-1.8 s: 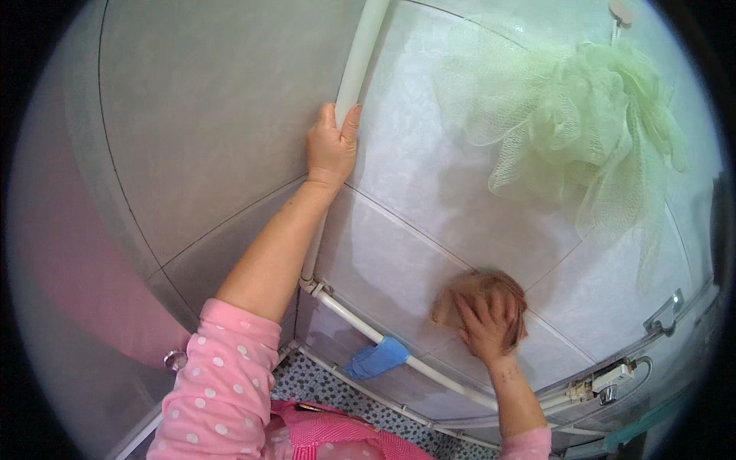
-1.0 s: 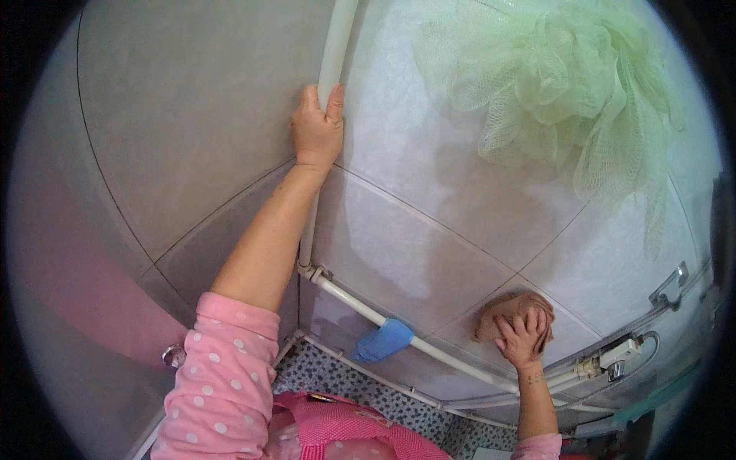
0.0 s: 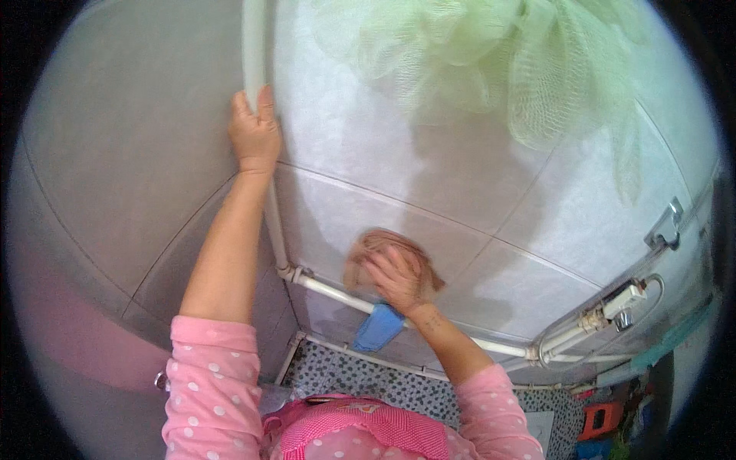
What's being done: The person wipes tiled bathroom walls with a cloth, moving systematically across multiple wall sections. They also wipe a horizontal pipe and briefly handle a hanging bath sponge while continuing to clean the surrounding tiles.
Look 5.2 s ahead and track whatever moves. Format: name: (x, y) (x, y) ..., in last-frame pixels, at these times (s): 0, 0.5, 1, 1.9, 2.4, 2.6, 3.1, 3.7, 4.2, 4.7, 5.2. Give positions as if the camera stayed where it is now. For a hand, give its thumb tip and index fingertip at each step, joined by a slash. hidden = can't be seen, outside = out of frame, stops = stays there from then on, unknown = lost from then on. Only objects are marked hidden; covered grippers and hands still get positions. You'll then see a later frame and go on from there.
brown cloth: (391, 262) (630, 173) (454, 266) (514, 299) (584, 258) (500, 316) (608, 235) (513, 289) (654, 177) (515, 248) (647, 167)
left hand: (268, 86)/(254, 98) (262, 89)/(254, 103) (267, 85)/(258, 96) (459, 166)/(471, 137) (438, 163)/(454, 134) (437, 163)/(455, 130) (435, 167)/(452, 133) (439, 170)/(455, 137) stops
right hand: (378, 285)/(367, 264) (603, 155)/(640, 136) (441, 283)/(427, 258) (489, 309)/(504, 287) (553, 254)/(595, 240) (473, 316)/(501, 302) (582, 228)/(618, 210) (494, 307)/(493, 286) (626, 152)/(659, 137) (505, 274)/(497, 249) (618, 150)/(652, 128)

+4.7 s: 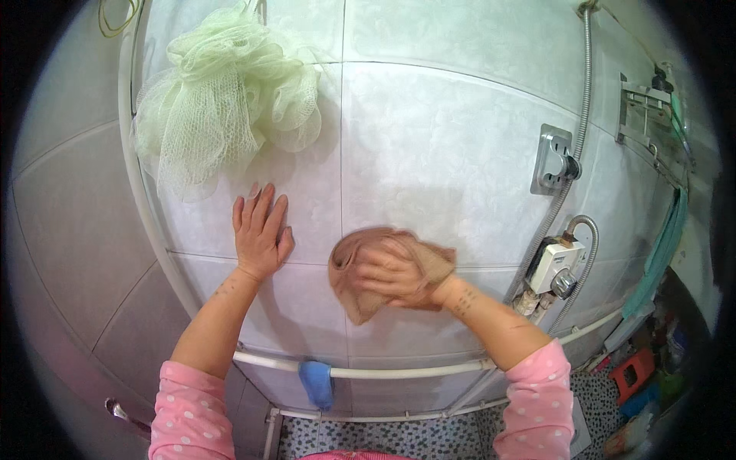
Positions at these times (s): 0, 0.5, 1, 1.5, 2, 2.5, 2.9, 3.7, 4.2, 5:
brown cloth: (385, 270) (479, 120) (412, 264) (495, 150) (448, 307) (468, 247) (446, 299) (355, 288) (438, 167) (250, 236)
left hand: (283, 229)/(282, 197) (284, 230)/(284, 199) (283, 228)/(283, 198) (279, 230)/(280, 199) (279, 228)/(280, 196) (279, 228)/(279, 197) (278, 228)/(280, 196) (282, 228)/(283, 197) (287, 232)/(283, 200) (286, 215)/(227, 200)
right hand: (390, 298)/(362, 278) (439, 127)/(461, 79) (421, 297)/(388, 274) (457, 152)/(487, 112) (416, 311)/(449, 286) (435, 250)/(476, 221) (409, 312)/(440, 282) (350, 314)/(330, 288) (393, 170)/(425, 125) (454, 208)/(451, 176)

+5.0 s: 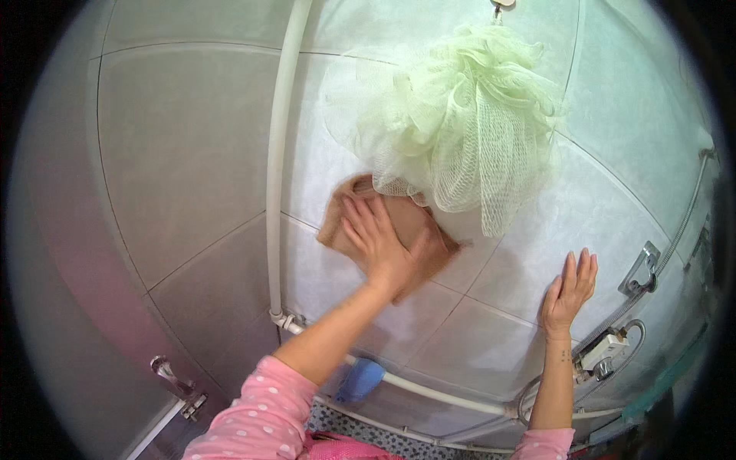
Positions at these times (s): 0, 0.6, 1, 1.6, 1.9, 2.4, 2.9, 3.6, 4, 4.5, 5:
brown cloth: (385, 233) (352, 161) (357, 283) (347, 139) (365, 298) (333, 146) (320, 269) (285, 66) (288, 67) (276, 276) (278, 140)
left hand: (428, 228)/(374, 190) (406, 180)/(381, 124) (383, 307)/(376, 274) (402, 153)/(388, 110) (384, 323)/(386, 295) (366, 157)/(362, 120) (336, 276)/(336, 271) (319, 72)/(321, 51) (321, 74)/(320, 41) (291, 282)/(288, 259) (298, 142)/(299, 117)

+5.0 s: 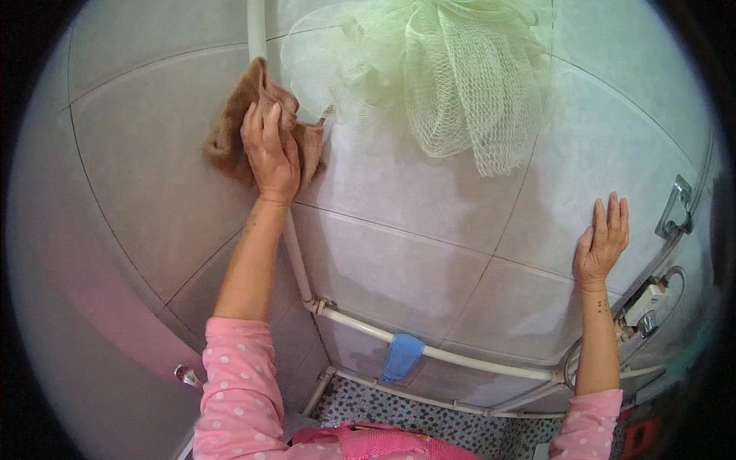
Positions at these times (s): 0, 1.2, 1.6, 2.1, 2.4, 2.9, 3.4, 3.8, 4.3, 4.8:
brown cloth: (263, 129) (445, 223) (481, 228) (510, 340) (497, 344) (520, 379) (492, 386) (520, 398) (514, 216) (600, 121)
left hand: (286, 126)/(278, 100) (467, 238)/(464, 195) (480, 219)/(482, 196) (498, 308)/(518, 295) (497, 341)/(512, 322) (483, 364)/(505, 349) (449, 359)/(499, 347) (507, 387)/(515, 377) (529, 242)/(536, 210) (622, 170)/(635, 134)
right hand: (594, 228)/(600, 198) (616, 285)/(616, 265) (648, 302)/(654, 282) (515, 388)/(555, 338) (481, 391)/(520, 343) (563, 328)/(552, 316) (562, 350)/(547, 343) (525, 400)/(521, 385) (639, 283)/(648, 270) (628, 285)/(643, 276)

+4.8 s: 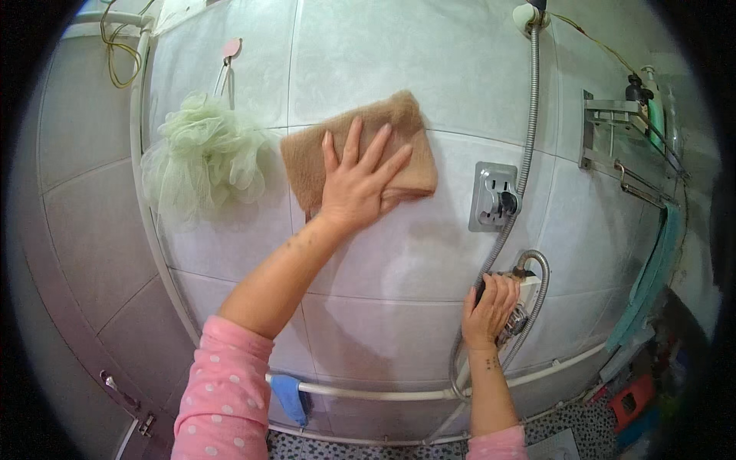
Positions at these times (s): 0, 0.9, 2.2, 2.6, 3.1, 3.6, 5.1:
brown cloth: (360, 155) (329, 199) (370, 227) (401, 62) (363, 298) (264, 139) (360, 315)
left hand: (402, 188)/(407, 149) (367, 229)/(359, 182) (389, 262)/(410, 229) (441, 70)/(442, 23) (386, 320)/(397, 293) (292, 160)/(273, 117) (391, 336)/(379, 305)
right hand: (473, 290)/(488, 275) (480, 291)/(486, 282) (471, 295)/(476, 285) stops

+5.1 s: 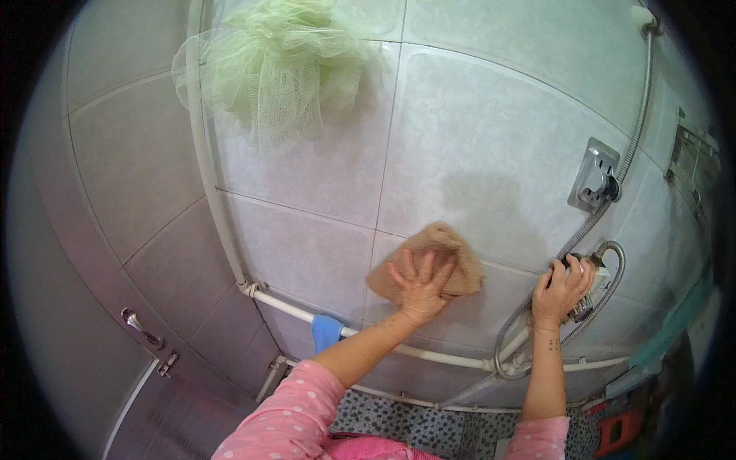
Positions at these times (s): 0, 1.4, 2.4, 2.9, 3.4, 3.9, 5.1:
brown cloth: (428, 266) (461, 244) (461, 284) (480, 153) (414, 268) (420, 113) (470, 100)
left hand: (453, 295)/(450, 259) (476, 281)/(496, 247) (460, 308)/(492, 291) (503, 202)/(521, 162) (424, 278)/(446, 266) (453, 154)/(452, 109) unknown
right hand: (554, 271)/(557, 264) (551, 273)/(554, 264) (547, 273)/(552, 263) (548, 274)/(553, 264) (550, 273)/(554, 263) (550, 275)/(555, 264) (468, 83)/(490, 36)

